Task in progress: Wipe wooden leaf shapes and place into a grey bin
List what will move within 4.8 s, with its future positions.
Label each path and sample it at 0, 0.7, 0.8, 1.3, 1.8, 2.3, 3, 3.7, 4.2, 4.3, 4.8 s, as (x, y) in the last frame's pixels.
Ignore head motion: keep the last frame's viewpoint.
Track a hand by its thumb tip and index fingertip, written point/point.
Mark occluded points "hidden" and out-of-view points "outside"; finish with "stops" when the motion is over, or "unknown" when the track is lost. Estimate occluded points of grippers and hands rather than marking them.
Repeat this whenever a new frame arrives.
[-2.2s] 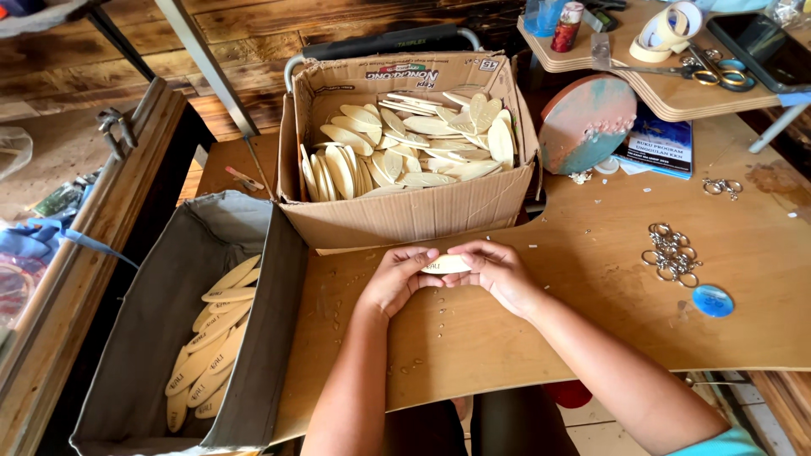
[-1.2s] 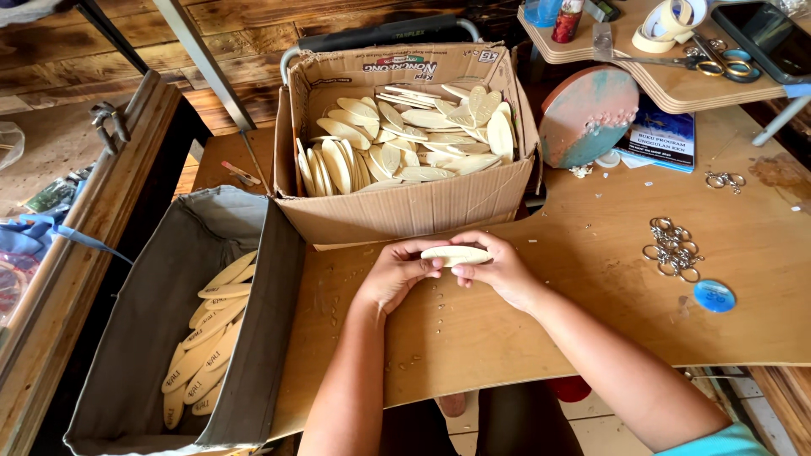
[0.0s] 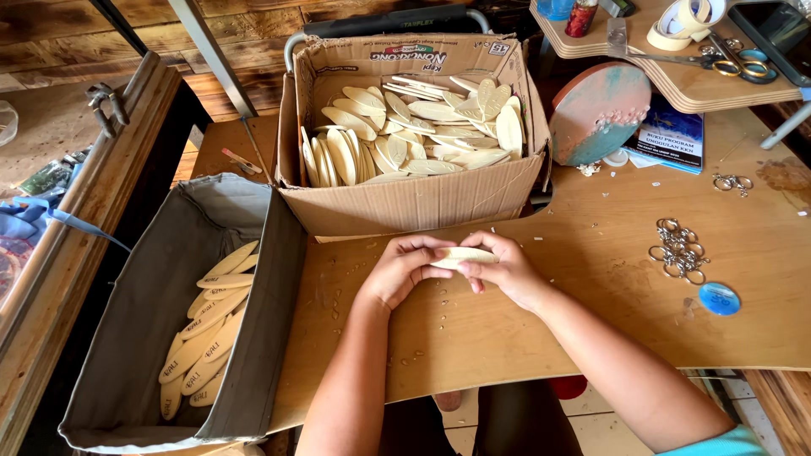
oval wooden leaf shape with lettering: (464, 258) (464, 261) (462, 261) (459, 260) (459, 256) (461, 254) (461, 249) (464, 245) (473, 242) stops
left hand: (446, 253)/(454, 242) (444, 257)/(454, 246) (444, 257)/(454, 246) (443, 255)/(453, 246) (444, 252)/(452, 241) (449, 252)/(451, 240) (459, 261)/(454, 241) (435, 246)/(454, 232) (456, 269)/(463, 239) (462, 274)/(466, 239) (467, 286)/(471, 244)
right hand: (461, 266)/(457, 255) (462, 269)/(459, 258) (466, 260)/(459, 257) (470, 256)/(459, 256) (468, 257)/(456, 255) (480, 241)/(465, 248) (479, 244)/(462, 239) (484, 239)/(468, 237) (482, 234)/(485, 210) (478, 237)/(477, 215) (465, 259)/(473, 216)

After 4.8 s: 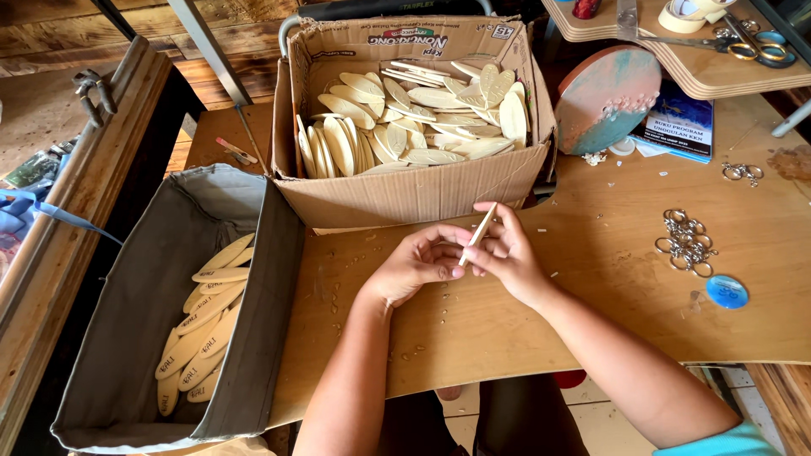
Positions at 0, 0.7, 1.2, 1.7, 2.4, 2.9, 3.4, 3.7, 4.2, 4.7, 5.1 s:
oval wooden leaf shape with lettering: (478, 236) (479, 240) (481, 245) (478, 245) (471, 248) (471, 248) (473, 251) (469, 255) (472, 240) (464, 232) (479, 242)
left hand: (469, 279)/(473, 237) (469, 285)/(473, 239) (467, 285)/(474, 240) (469, 290)/(475, 244) (460, 263)/(469, 243) (458, 263)/(469, 251) (460, 266)/(471, 254) (458, 262)/(472, 252) (453, 238)/(467, 251) (433, 227)/(454, 241) (447, 233)/(460, 252)
right hand: (467, 251)/(476, 207) (466, 256)/(475, 217) (503, 217)/(484, 224) (491, 227)/(475, 223) (484, 233)/(479, 218) (484, 234)/(478, 219) (478, 243)/(479, 226) (491, 226)/(484, 227) (505, 216)/(501, 231) (491, 224)/(491, 224) (465, 253)/(478, 234)

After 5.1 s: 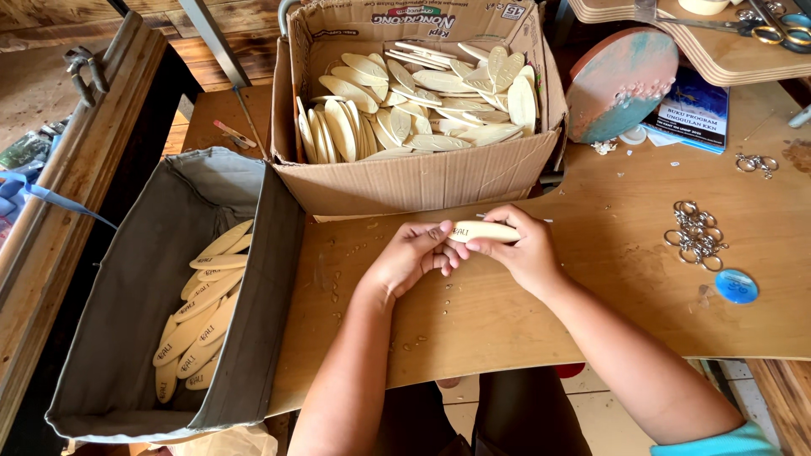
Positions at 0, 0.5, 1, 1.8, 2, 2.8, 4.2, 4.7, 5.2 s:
oval wooden leaf shape with lettering: (484, 232) (493, 225) (480, 226) (487, 235) (489, 235) (465, 220) (473, 224) (485, 220) (464, 152)
left hand: (452, 222)/(465, 242) (467, 246)/(481, 236) (465, 263)/(476, 232) (475, 271)/(488, 239) (476, 270)/(488, 240) (435, 209)/(448, 225) (443, 213)/(456, 240) (478, 224)/(471, 239) (589, 213)/(585, 220)
right hand: (469, 243)/(483, 224) (500, 206)/(507, 199) (467, 259)/(487, 181) (481, 232)/(489, 199) (485, 221)/(491, 204) (501, 219)/(500, 213) (505, 220)/(500, 212) (513, 218)/(509, 207) (474, 140)/(481, 117)

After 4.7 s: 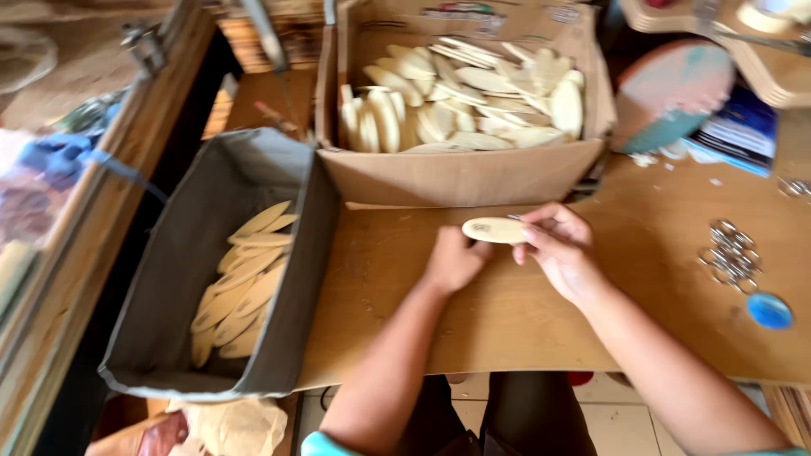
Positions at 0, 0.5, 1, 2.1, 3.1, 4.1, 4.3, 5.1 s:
oval wooden leaf shape with lettering: (497, 231) (477, 164) (235, 256) stops
oval wooden leaf shape with lettering: hidden hidden hidden hidden (454, 120) (452, 260) (448, 267) (453, 272)
left hand: (491, 236)/(484, 250) (602, 227)/(598, 235) (623, 219)/(607, 238) (451, 214)/(438, 237) (435, 231)/(440, 246) (434, 271)/(428, 248) (435, 278)/(429, 255) (444, 282)/(439, 260)
right hand: (527, 232)/(523, 220) (492, 157)/(499, 135) (403, 124)/(405, 113) (440, 127)/(437, 127) (455, 135)/(468, 99) (462, 265)/(462, 245) (472, 257)/(461, 251) (469, 262)/(469, 256)

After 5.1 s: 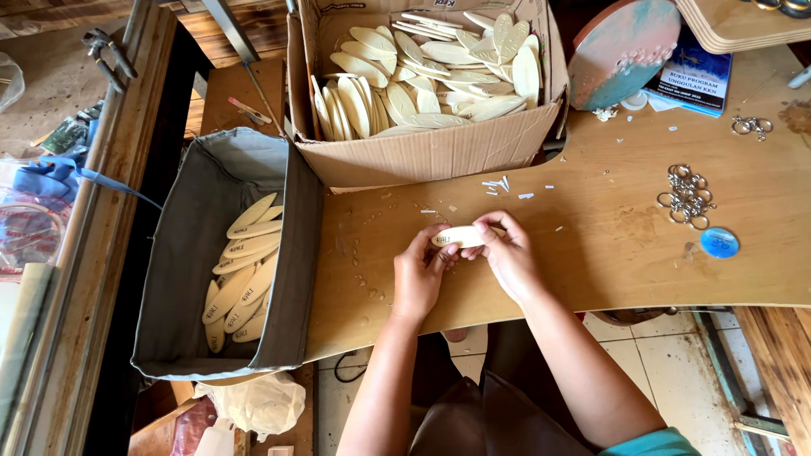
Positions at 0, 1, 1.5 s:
right hand: (476, 227)/(476, 221) (460, 246)/(473, 224) (477, 227)/(475, 224)

